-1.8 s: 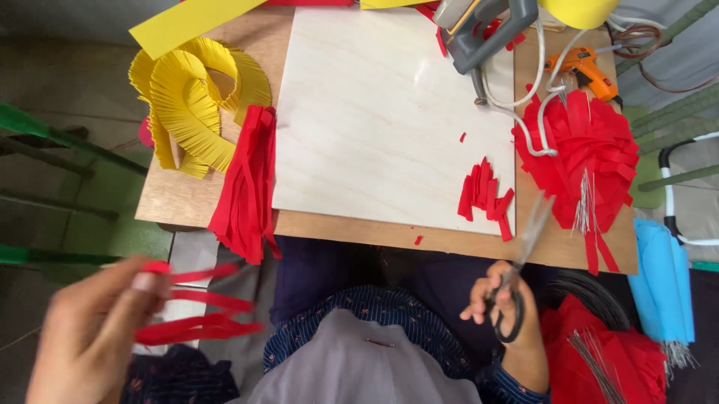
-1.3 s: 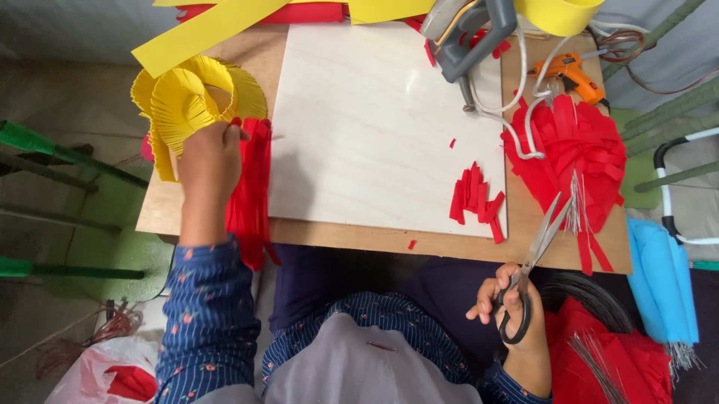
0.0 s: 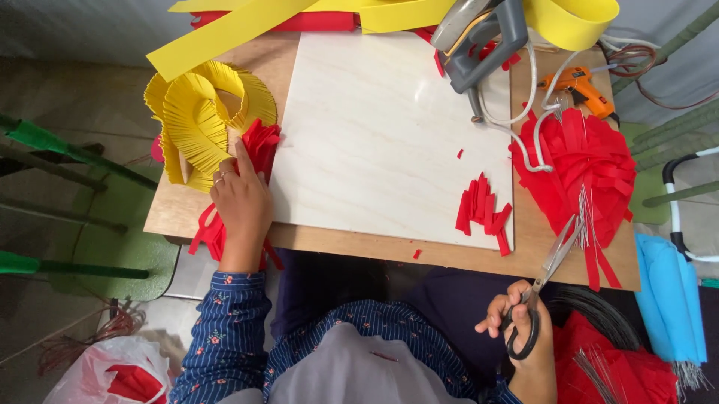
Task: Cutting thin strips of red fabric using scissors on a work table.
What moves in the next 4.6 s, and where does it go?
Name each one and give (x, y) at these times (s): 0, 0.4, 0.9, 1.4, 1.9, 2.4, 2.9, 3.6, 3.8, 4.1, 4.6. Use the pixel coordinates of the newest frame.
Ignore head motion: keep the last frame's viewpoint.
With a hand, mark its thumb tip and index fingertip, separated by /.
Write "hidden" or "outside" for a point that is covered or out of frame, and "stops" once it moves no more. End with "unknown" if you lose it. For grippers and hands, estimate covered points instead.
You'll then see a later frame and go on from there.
black-handled scissors: (536, 286) (535, 284) (539, 285) (491, 216) (467, 264) (522, 284) (595, 323) (450, 275) (477, 239) (469, 218) (484, 250)
thin red fabric strip: (464, 211) (464, 211) (464, 211) (476, 211) (416, 254) (436, 272) (457, 295) (414, 277) (395, 259) (393, 262) (400, 258)
thin red fabric strip: hidden hidden hidden (458, 208) (458, 208) (458, 208) (458, 208) (458, 208) (458, 208) (459, 215) (422, 251)
left hand: (259, 175)/(235, 143) (272, 171)/(236, 140) (397, 280)/(406, 267) (412, 287)/(421, 288) (428, 272)/(426, 261) (397, 264)/(395, 255) (360, 290)/(370, 287) (418, 284)/(417, 278) (403, 259)/(402, 255) (400, 261)/(395, 255) (416, 268)/(418, 252)
right hand: (517, 305)/(510, 304) (517, 303)/(509, 305) (499, 292)/(518, 296) (471, 228)/(490, 226) (417, 277)/(450, 273) (464, 272)/(504, 277) (538, 298)/(574, 310) (413, 291)/(440, 284) (441, 251)/(462, 254) (457, 225)/(475, 225) (439, 259)/(470, 259)

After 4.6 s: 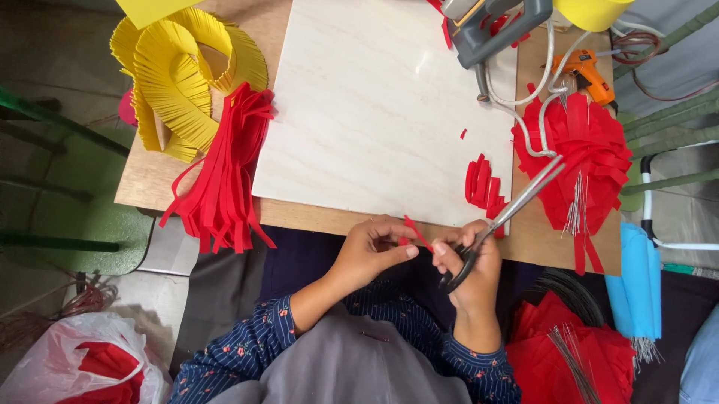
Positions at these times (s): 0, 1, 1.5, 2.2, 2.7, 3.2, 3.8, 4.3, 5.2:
black-handled scissors: (483, 236) (488, 240) (530, 266) (488, 246) (499, 250) (501, 245) (485, 245) (469, 243) (670, 330)
thin red fabric strip: (402, 242) (378, 256) (333, 222) (395, 272) (395, 264) (405, 264) (402, 268) (411, 261) (543, 280)
thin red fabric strip: (420, 235) (411, 247) (405, 228) (432, 260) (420, 256) (425, 255) (410, 258) (414, 254) hidden
left hand: (414, 251)/(416, 235) (400, 238)/(391, 246) (325, 192)/(332, 191) (426, 274)/(427, 269) (414, 254)/(414, 249) (418, 261)/(417, 253) (413, 254)/(413, 245) (413, 260)/(419, 225) (368, 289)/(374, 295)
right hand: (437, 243)/(468, 244) (436, 242)/(464, 245) (476, 252)/(512, 265) (422, 259)/(457, 255) (434, 257)/(472, 257) (436, 250)/(474, 252) (418, 256)/(457, 261) (412, 251)/(451, 251) (655, 292)/(702, 315)

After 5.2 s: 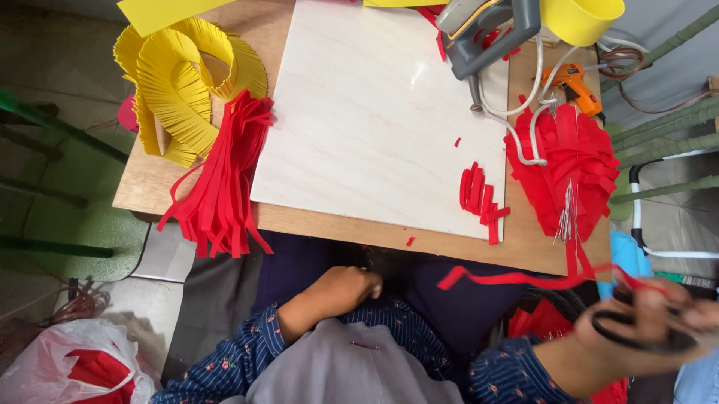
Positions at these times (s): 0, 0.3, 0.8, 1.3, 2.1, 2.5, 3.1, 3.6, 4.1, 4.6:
black-handled scissors: (663, 328) (661, 355) (656, 351) (569, 273) (509, 243) (522, 248) (463, 253) (459, 285) (449, 288) (509, 279)
thin red fabric strip: (539, 279) (555, 306) (530, 305) (472, 259) (424, 255) (417, 253) (407, 252) (395, 280) (401, 294) (425, 283)
thin red fabric strip: (495, 214) (495, 214) (497, 200) (480, 206) (431, 231) (426, 217) (436, 207) (395, 217) (406, 239) (410, 220)
left hand: (367, 292)/(373, 298) (436, 250)/(428, 246) (492, 198)/(496, 201) (480, 207)/(474, 206) (409, 221)/(409, 236) (402, 224)/(412, 229) (420, 225)/(427, 221) (393, 196)/(401, 198) (395, 199)/(391, 185) (405, 220)/(405, 215)
right hand: (647, 292)/(693, 313) (620, 308)/(662, 340) (648, 339)/(640, 331) (508, 258)/(547, 263) (442, 242)/(482, 246) (453, 252)/(493, 250) (409, 245)/(437, 251) (412, 285)/(438, 286) (415, 299)/(440, 297) (445, 281)/(478, 276)

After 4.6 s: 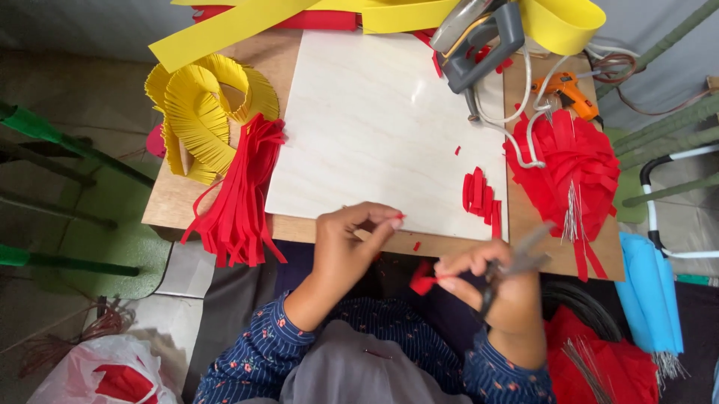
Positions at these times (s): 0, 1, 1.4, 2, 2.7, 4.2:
black-handled scissors: (502, 273) (487, 220) (482, 223) (674, 345) (662, 361) (469, 249)
thin red fabric strip: (424, 281) (414, 242) (413, 249) (526, 305) (507, 299) (407, 302)
thin red fabric strip: (497, 220) (497, 220) (497, 220) (497, 220) (494, 209) (397, 272)
left hand: (400, 221)/(401, 217) (418, 241)/(419, 229) (420, 241)/(423, 232) (402, 312)/(408, 316) (501, 207)/(498, 214) (396, 303)/(399, 298)
right hand: (443, 279)/(473, 271) (427, 227)/(462, 227) (419, 234)/(457, 230) (713, 346)/(715, 318) (596, 329)/(638, 346) (424, 273)/(448, 262)

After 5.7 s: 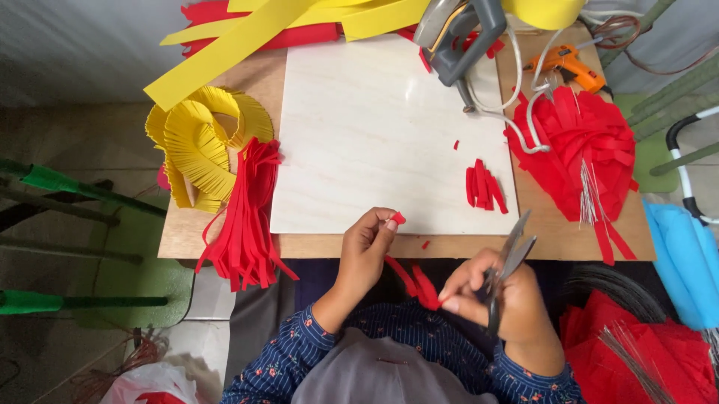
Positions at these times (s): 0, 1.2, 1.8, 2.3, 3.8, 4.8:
black-handled scissors: (500, 276) (510, 245) (517, 220) (515, 247) (509, 214) (521, 251)
thin red fabric strip: (425, 288) (436, 223) (431, 243) (460, 250) (449, 232) (437, 235)
left hand: (392, 224)/(400, 223) (440, 229)/(436, 214) (445, 233)/(442, 224) (461, 258)/(466, 270) (444, 236)/(457, 243) (433, 237)/(448, 244)
right hand: (434, 303)/(468, 291) (443, 220)/(482, 230) (444, 228)/(483, 224) (468, 244)/(498, 250) (450, 233)/(487, 228) (442, 236)/(491, 237)

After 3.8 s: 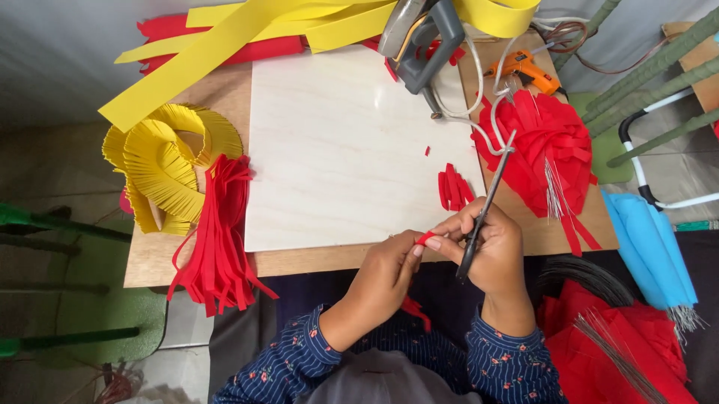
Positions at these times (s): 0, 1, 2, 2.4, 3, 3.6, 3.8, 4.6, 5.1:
black-handled scissors: (481, 219) (494, 255) (506, 287) (511, 292) (507, 269) (674, 315) (673, 327) (591, 267) (509, 230)
thin red fabric strip: (425, 240) (413, 245) (421, 259) (423, 267) (425, 269) (530, 290) (555, 300) (483, 274) (409, 268)
thin red fabric strip: (466, 190) (466, 190) (466, 190) (466, 190) (466, 190) (466, 190) (466, 190) (480, 190) (430, 243)
left hand: (421, 244)/(433, 250) (409, 247)/(425, 253) (414, 256)/(434, 256) (416, 266)/(434, 265) (422, 270)/(430, 273) (383, 322)/(397, 324) (429, 270)/(432, 268) (468, 188)/(468, 187) (415, 238)/(413, 238)
right hand: (426, 241)/(461, 234) (418, 245)/(465, 243) (420, 262)/(468, 267) (424, 270)/(473, 273) (422, 270)/(468, 267) (607, 297)/(659, 295) (597, 305)/(646, 305) (512, 268)/(559, 266) (435, 249)/(479, 241)

